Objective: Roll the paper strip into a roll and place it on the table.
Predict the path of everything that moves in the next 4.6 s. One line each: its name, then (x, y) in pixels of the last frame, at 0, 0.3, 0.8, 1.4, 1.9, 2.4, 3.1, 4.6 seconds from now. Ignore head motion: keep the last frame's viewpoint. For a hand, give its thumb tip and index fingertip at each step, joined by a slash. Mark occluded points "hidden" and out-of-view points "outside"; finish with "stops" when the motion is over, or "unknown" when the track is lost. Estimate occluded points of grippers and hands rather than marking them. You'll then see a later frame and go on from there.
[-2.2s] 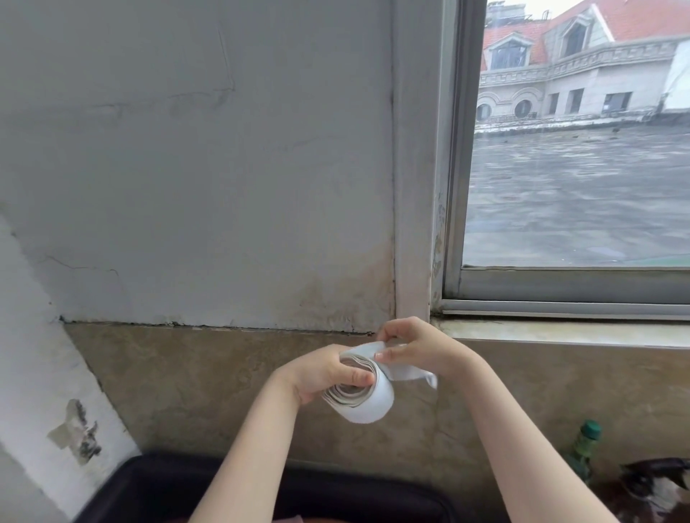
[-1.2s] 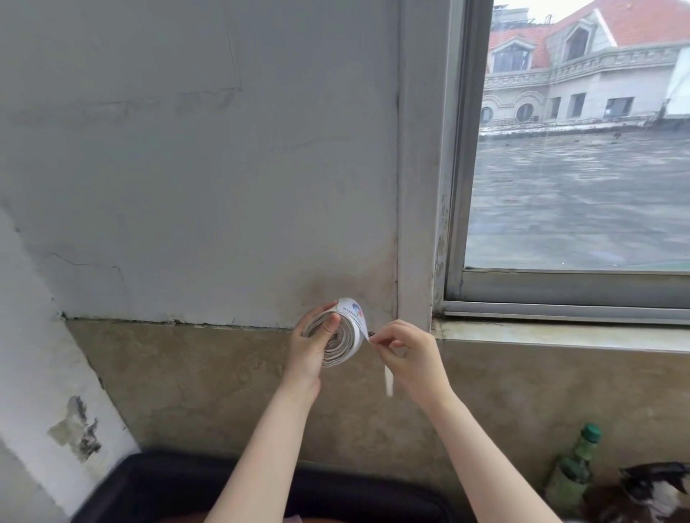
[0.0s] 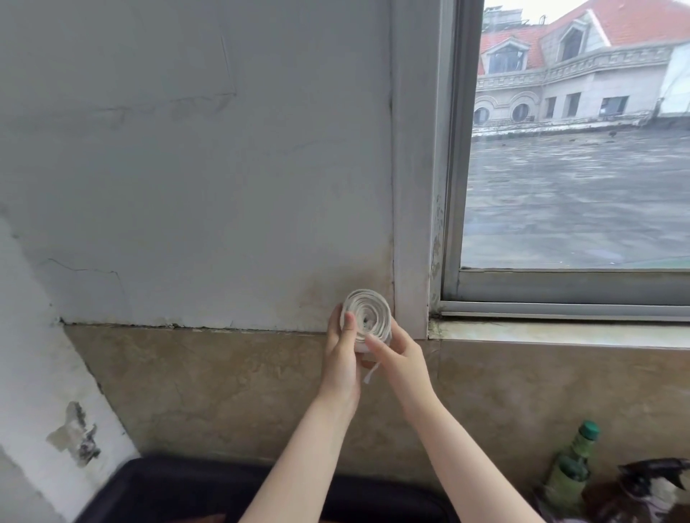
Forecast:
white paper strip roll: (367, 319) (367, 321) (348, 309) (345, 315) (353, 319) (365, 331) (370, 337) (385, 350)
left hand: (359, 306)/(355, 302) (383, 338)/(339, 296) (360, 308)/(345, 296) (362, 326)/(334, 296) (378, 342)/(345, 299) (386, 351)/(367, 321) (363, 354)/(378, 326) (392, 337)/(388, 306)
right hand: (361, 336)/(362, 315) (393, 323)/(367, 324) (380, 350)/(378, 306) (365, 362)/(361, 348) (374, 340)/(391, 349) (369, 350)/(366, 343) (366, 338)/(377, 345) (378, 331)/(370, 327)

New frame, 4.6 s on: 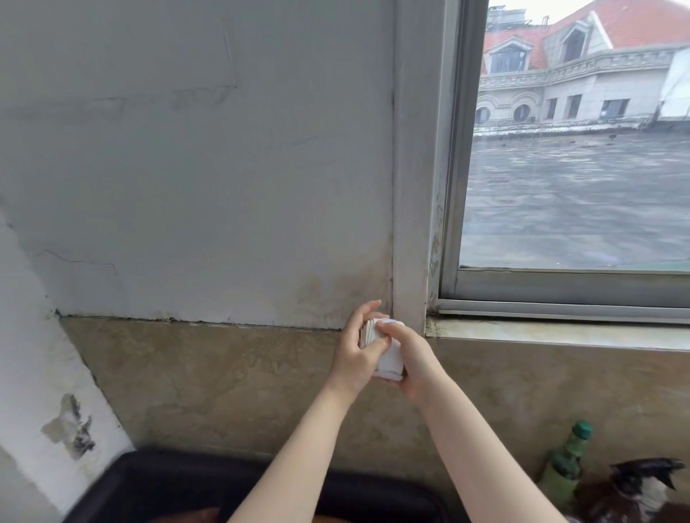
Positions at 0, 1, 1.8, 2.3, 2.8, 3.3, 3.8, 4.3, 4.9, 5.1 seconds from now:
white paper strip roll: (383, 347) (407, 330) (482, 357) (530, 393) (598, 369) (624, 410) outside outside outside outside
left hand: (390, 334)/(386, 303) (412, 333)/(409, 324) (473, 382)/(476, 329) (544, 396)/(506, 364) (602, 367)/(601, 370) (617, 408)/(634, 412) outside outside outside outside
right hand: (376, 328)/(368, 324) (410, 325)/(413, 310) (481, 347)/(479, 335) (533, 395)/(525, 382) (603, 361)/(585, 362) (624, 409)/(612, 406) outside outside outside outside

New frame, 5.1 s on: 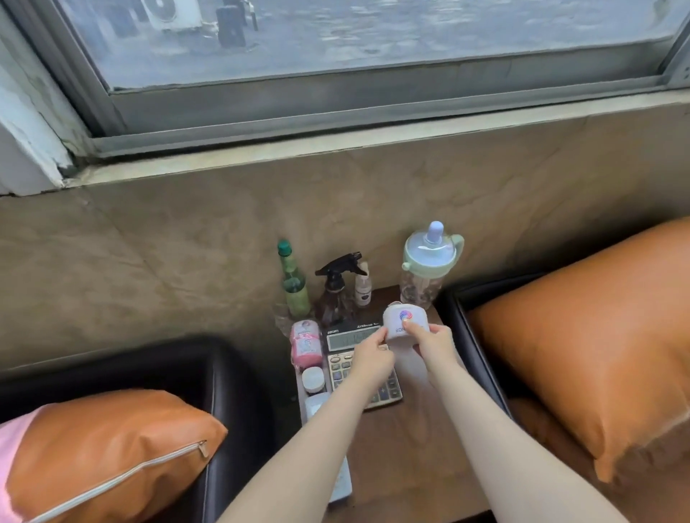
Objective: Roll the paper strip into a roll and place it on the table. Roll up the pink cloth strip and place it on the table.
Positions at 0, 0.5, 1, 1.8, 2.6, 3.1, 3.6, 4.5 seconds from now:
white paper strip roll: (405, 321) (389, 300) (386, 300) stops
pink cloth strip: (13, 453) (13, 453) (13, 453) (13, 453) (13, 453) (12, 505) (35, 492) (27, 474)
left hand: (385, 355)/(390, 325) (382, 333)/(376, 298) (377, 328)/(370, 304) (285, 338)/(303, 343) outside/(18, 478) outside outside outside
right hand: (397, 321)/(409, 328) (384, 307)/(396, 303) (383, 306)/(395, 310) (304, 320)/(291, 339) (30, 453)/(14, 487) outside outside outside

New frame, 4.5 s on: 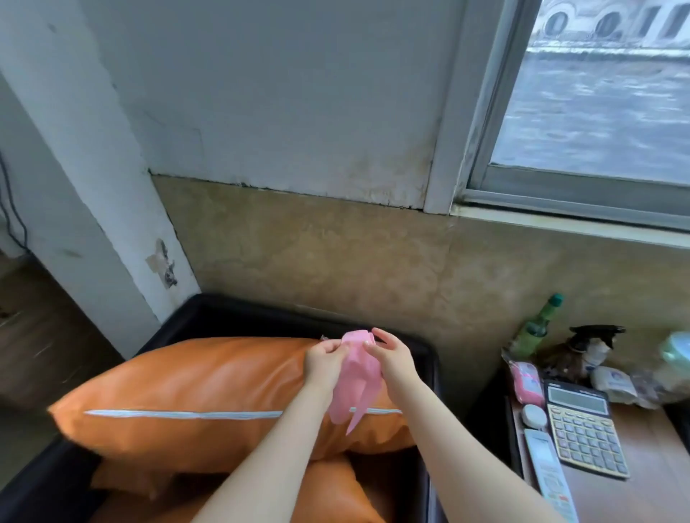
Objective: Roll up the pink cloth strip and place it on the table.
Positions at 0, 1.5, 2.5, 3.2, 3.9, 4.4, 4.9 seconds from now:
pink cloth strip: (357, 375) (386, 296) (407, 314) (412, 313) (404, 314) (398, 306) (383, 314)
left hand: (347, 346)/(351, 346) (380, 286)/(383, 274) (354, 315)/(361, 270) (403, 305)/(405, 309) (371, 258)/(374, 265) (361, 261)/(368, 257) (366, 277)/(365, 269)
right hand: (362, 347)/(368, 333) (435, 301)/(417, 268) (438, 253)/(436, 274) (445, 252)/(437, 266) (450, 260)/(452, 263) (456, 251)/(454, 246) (410, 264)/(408, 257)

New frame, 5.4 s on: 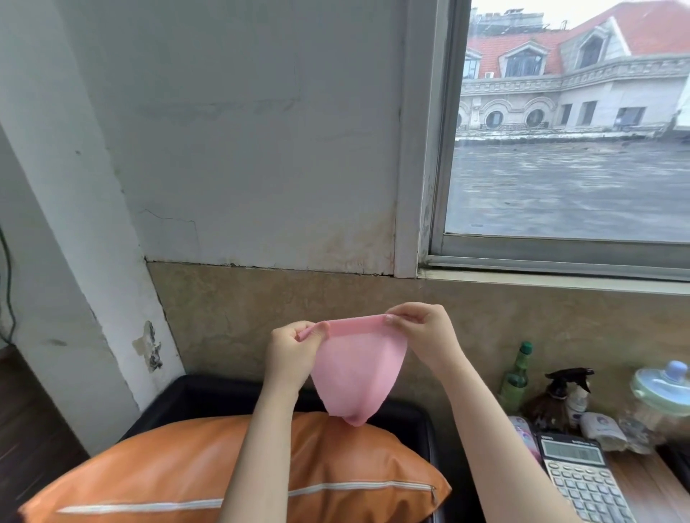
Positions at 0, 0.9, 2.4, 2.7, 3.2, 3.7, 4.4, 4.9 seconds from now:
pink cloth strip: (358, 364) (353, 368) (354, 368) (347, 368) (326, 352) (346, 340) (373, 332) (372, 333)
left hand: (323, 322)/(326, 336) (328, 330)/(329, 337) (310, 326)/(318, 326) (321, 340)/(321, 333) (296, 317)/(298, 318) (297, 315)/(310, 312) (346, 332)/(349, 317) (335, 314)/(345, 313)
right hand: (385, 319)/(382, 320) (387, 327)/(380, 324) (398, 316)/(391, 315) (384, 312)/(376, 318) (359, 314)/(355, 311) (367, 297)/(361, 300) (385, 305)/(383, 285) (392, 292)/(393, 294)

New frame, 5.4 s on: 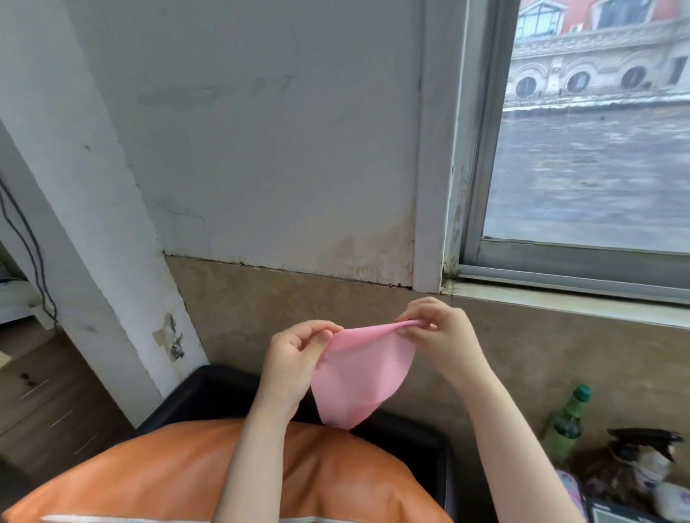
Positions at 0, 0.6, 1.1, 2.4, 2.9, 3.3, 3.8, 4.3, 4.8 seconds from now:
pink cloth strip: (361, 370) (370, 374) (357, 381) (354, 380) (350, 375) (343, 384) (336, 382) (337, 375) (341, 373)
left hand: (327, 331)/(342, 332) (356, 361)/(352, 346) (326, 338)/(334, 345) (315, 333)/(319, 324) (300, 328)/(310, 332) (294, 322)/(306, 321) (296, 341)/(301, 316) (294, 318)/(297, 320) (313, 325)/(315, 325)
right hand: (401, 330)/(396, 325) (411, 319)/(401, 319) (401, 325)/(404, 332) (411, 326)/(397, 323) (396, 324)/(391, 315) (400, 323)/(381, 332) (382, 334)/(376, 334) (392, 304)/(380, 304) (383, 318)/(379, 311)

